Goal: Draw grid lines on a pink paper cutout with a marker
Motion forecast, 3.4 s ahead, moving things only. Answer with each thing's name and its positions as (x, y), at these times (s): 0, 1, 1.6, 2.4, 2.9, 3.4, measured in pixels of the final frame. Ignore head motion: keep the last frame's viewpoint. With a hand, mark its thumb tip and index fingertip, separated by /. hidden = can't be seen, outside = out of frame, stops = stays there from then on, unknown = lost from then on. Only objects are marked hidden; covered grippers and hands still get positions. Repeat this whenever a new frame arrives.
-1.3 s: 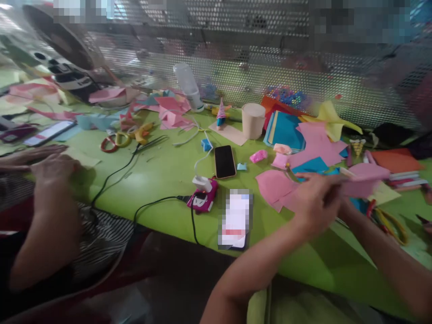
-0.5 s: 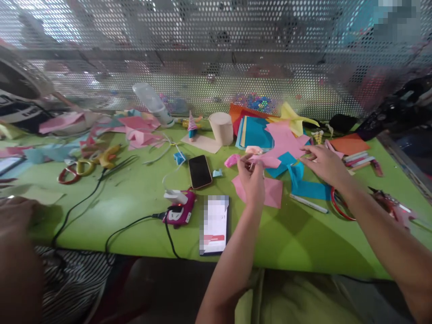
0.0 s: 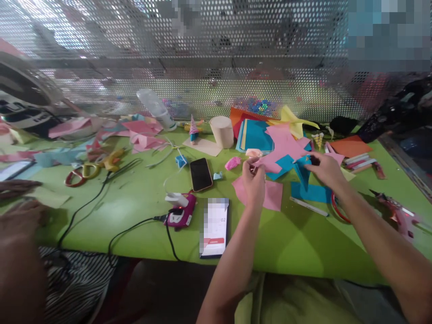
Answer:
small pink paper scrap: (267, 163) (262, 160) (260, 160) (258, 158) (262, 158) (250, 152)
blue paper strip: (312, 193) (298, 190) (298, 185) (281, 147) (281, 137) (273, 141)
left hand: (264, 165)/(259, 160) (258, 161)/(250, 157) (258, 162)/(251, 157) (253, 160)/(245, 158) (257, 161)/(251, 159) (253, 156)/(251, 155)
right hand: (306, 165)/(303, 155) (310, 197)/(304, 196) (312, 193)/(307, 198) (284, 166)/(276, 157) (276, 149)/(271, 149) (290, 140)/(293, 127)

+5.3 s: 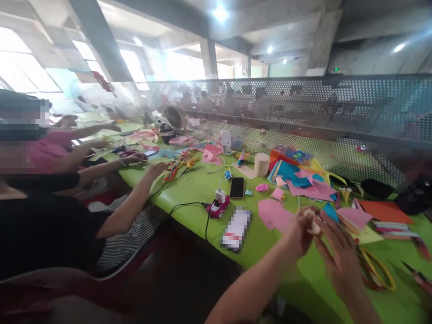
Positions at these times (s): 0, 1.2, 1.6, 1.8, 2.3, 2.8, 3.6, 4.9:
pink quarter-circle paper cutout: (282, 219) (282, 219) (288, 216) (287, 219) (288, 222) (285, 224) (301, 248) (311, 275)
left hand: (317, 214)/(313, 208) (255, 152)/(252, 155) (300, 230)/(303, 222) (288, 237)/(289, 221) (286, 250)/(282, 230) (282, 250)/(279, 230) (293, 277)/(296, 256) (301, 293)/(309, 275)

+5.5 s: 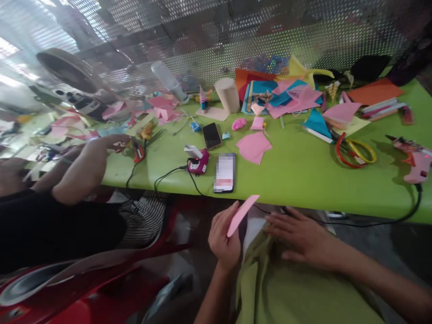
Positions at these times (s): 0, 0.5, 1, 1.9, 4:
pink quarter-circle paper cutout: (242, 214) (267, 159) (291, 177) (291, 168) (293, 169)
left hand: (236, 218)/(240, 207) (260, 181)/(265, 162) (288, 188)/(287, 177) (290, 194)/(290, 177) (301, 181)/(298, 164)
right hand: (285, 241)/(271, 214) (280, 254)/(263, 236) (311, 210)/(301, 187) (325, 137)/(321, 136) unknown

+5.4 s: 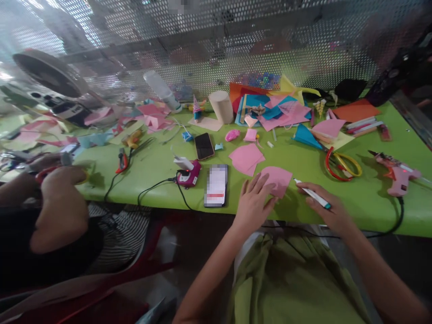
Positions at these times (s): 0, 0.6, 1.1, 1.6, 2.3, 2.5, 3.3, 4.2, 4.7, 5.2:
pink quarter-circle paper cutout: (277, 181) (283, 182) (284, 183) (284, 182) (284, 182) (285, 182) (292, 195) stops
white marker with teal end: (313, 194) (321, 170) (304, 162) (303, 163) (302, 163) (303, 163) (310, 160) (314, 157) stops
left hand: (272, 197)/(274, 187) (284, 197)/(282, 178) (283, 197)/(284, 181) (284, 197)/(283, 182) (284, 197)/(283, 182) (284, 197)/(283, 182) (297, 210)/(293, 187) (280, 172)/(280, 169) (244, 218)/(247, 216) (279, 208)/(281, 195)
right hand: (306, 199)/(299, 187) (313, 168)/(310, 168) (292, 161)/(297, 163) (293, 163)/(296, 165) (292, 163)/(296, 165) (292, 164)/(296, 166) (301, 158)/(303, 159) (306, 154)/(300, 154) (310, 153)/(302, 156) (310, 157)/(307, 157)

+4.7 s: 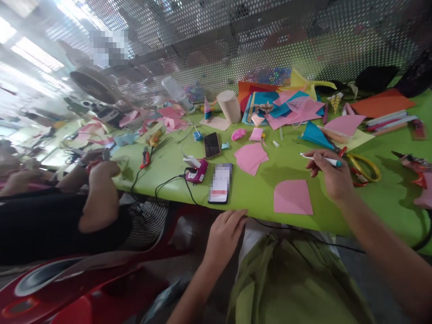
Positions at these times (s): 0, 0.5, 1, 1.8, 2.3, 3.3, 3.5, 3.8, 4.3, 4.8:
white marker with teal end: (322, 159) (322, 160) (329, 178) (326, 179) (327, 181) (330, 191) (330, 192) (329, 196) (328, 199) (325, 179)
left hand: (242, 217)/(247, 216) (279, 210)/(282, 197) (292, 208)/(296, 191) stops
right hand: (314, 154)/(306, 157) (316, 158)/(313, 158) (315, 176)/(319, 178) (314, 177)/(319, 179) (314, 179)/(319, 181) (316, 190)/(321, 195) (315, 193)/(321, 196) (315, 197)/(321, 201) (314, 200)/(321, 204) (313, 178)/(318, 179)

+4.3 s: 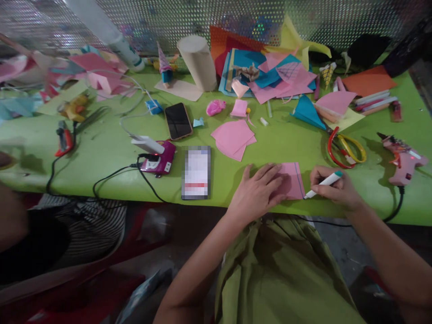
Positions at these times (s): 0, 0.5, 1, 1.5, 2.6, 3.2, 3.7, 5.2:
white marker with teal end: (324, 184) (322, 164) (318, 163) (319, 166) (321, 183) (323, 183) (317, 163) (314, 166)
right hand: (310, 186)/(316, 190) (308, 163)/(313, 163) (305, 162)/(311, 164) (305, 164)/(311, 166) (307, 184)/(313, 188) (308, 184)/(315, 187) (308, 163)/(308, 161) (305, 165)/(305, 166)

